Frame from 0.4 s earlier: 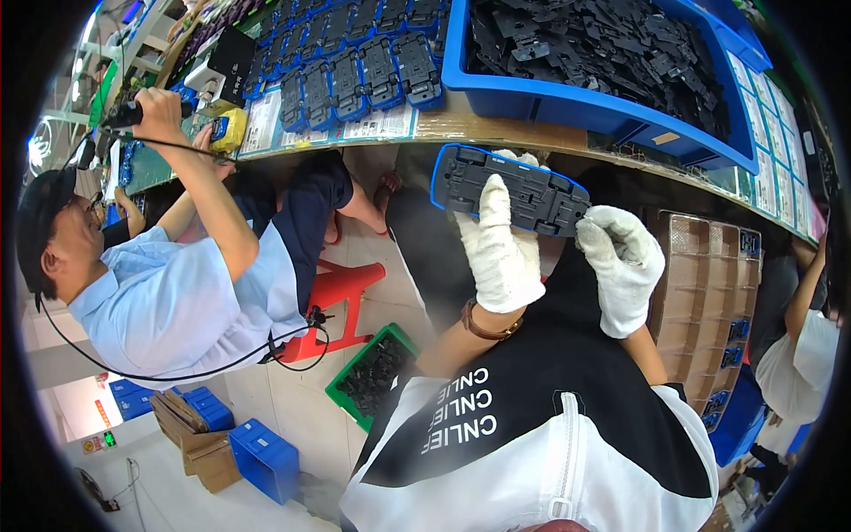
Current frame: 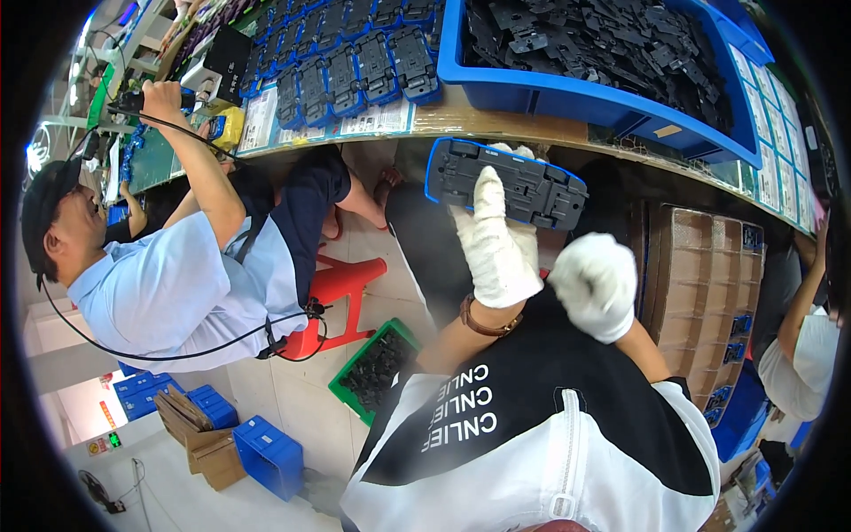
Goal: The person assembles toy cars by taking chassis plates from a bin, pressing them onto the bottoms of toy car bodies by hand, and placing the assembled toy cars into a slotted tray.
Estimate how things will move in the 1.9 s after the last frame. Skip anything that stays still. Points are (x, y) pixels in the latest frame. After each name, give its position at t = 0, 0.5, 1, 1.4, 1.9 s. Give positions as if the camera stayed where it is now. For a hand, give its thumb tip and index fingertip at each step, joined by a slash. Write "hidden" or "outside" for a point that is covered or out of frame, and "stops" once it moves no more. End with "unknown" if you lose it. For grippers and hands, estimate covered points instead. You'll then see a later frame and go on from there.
right hand: (552, 276)/(554, 278) (590, 189)/(570, 181) (635, 193)/(593, 185) (575, 214)/(575, 209) (600, 203)/(573, 182)

